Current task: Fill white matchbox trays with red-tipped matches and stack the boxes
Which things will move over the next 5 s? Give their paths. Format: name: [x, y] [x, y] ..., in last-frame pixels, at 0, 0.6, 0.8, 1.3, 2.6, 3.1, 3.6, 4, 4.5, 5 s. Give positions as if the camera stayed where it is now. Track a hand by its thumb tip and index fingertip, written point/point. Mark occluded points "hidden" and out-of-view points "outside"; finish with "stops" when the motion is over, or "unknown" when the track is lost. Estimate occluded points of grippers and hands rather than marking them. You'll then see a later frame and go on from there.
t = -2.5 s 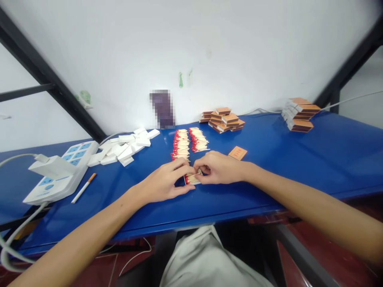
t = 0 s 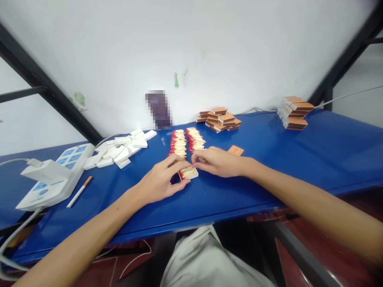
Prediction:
left hand: [187, 179]/[192, 168] [186, 181]/[194, 169] [186, 180]/[194, 170] [187, 182]/[193, 173] [189, 184]/[191, 174] stops
right hand: [196, 165]/[197, 167] [193, 176]/[196, 174] [192, 175]/[199, 174] [194, 174]/[195, 174] [198, 162]/[199, 165] [202, 156]/[200, 151] [204, 153]/[202, 153] [204, 153]/[204, 156] [205, 153]/[205, 156] [205, 156]/[205, 158]

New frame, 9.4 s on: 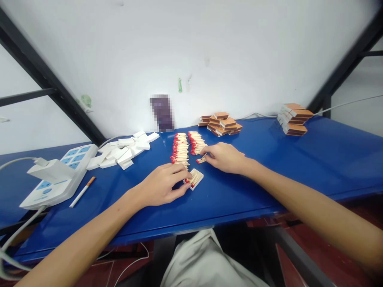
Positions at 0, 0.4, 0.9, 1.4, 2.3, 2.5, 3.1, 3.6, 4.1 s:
right hand: [206, 156]/[202, 156] [205, 156]/[205, 158] [209, 154]/[206, 157] [208, 157]/[209, 159] [210, 156]/[211, 159] [209, 155]/[211, 159] [204, 160]/[204, 158] [206, 164]/[208, 163] [206, 164]/[208, 163]

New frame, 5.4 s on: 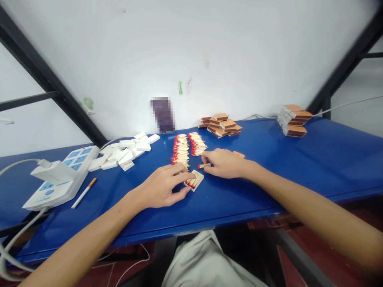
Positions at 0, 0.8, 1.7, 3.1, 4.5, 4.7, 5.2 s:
left hand: [188, 187]/[195, 180] [188, 187]/[195, 180] [188, 187]/[195, 180] [187, 187]/[194, 180] [188, 186]/[194, 181] [188, 187]/[194, 181] [189, 189]/[190, 186]
right hand: [205, 167]/[208, 167] [204, 163]/[205, 164] [205, 163]/[202, 161] [205, 163]/[200, 164] [207, 165]/[202, 167] [209, 166]/[205, 169] [205, 171]/[201, 172]

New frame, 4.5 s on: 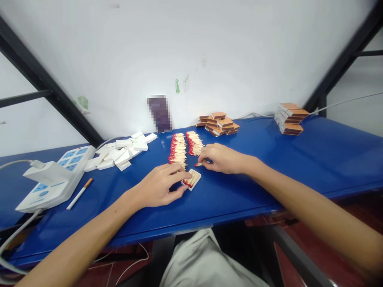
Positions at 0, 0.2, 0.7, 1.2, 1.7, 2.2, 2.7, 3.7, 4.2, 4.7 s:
small bunch of red-tipped matches: [201, 164] [201, 164] [198, 168] [194, 180] [193, 182] hidden hidden hidden hidden hidden
right hand: [204, 164]/[199, 166] [206, 165]/[202, 168] [203, 170]/[198, 171] [200, 183]/[193, 185] [195, 185]/[192, 186] [199, 181]/[195, 184] [198, 179]/[195, 182] [196, 184]/[194, 184] [197, 181]/[196, 183] [198, 179]/[196, 181]

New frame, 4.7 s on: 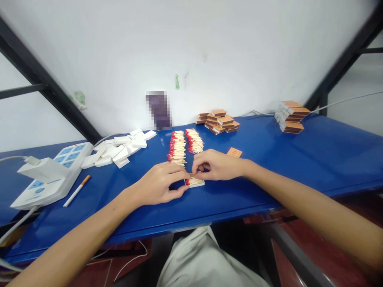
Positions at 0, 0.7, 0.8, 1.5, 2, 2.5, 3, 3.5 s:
orange matchbox sleeve: [234, 153] [234, 153] [234, 153] [205, 175] [206, 172] [210, 176] [211, 176] [205, 173]
left hand: [185, 185]/[191, 181] [184, 183]/[192, 178] [183, 183]/[193, 179] [186, 185]/[194, 181] [186, 185]/[194, 182] [188, 187]/[198, 180] [190, 189]/[197, 180] [191, 196]/[195, 179]
right hand: [197, 177]/[195, 179] [217, 148]/[217, 148] [223, 147]/[222, 143] [200, 185]/[200, 173] [211, 183]/[201, 172] [214, 190]/[205, 176] [214, 190]/[206, 175] [209, 186]/[199, 173]

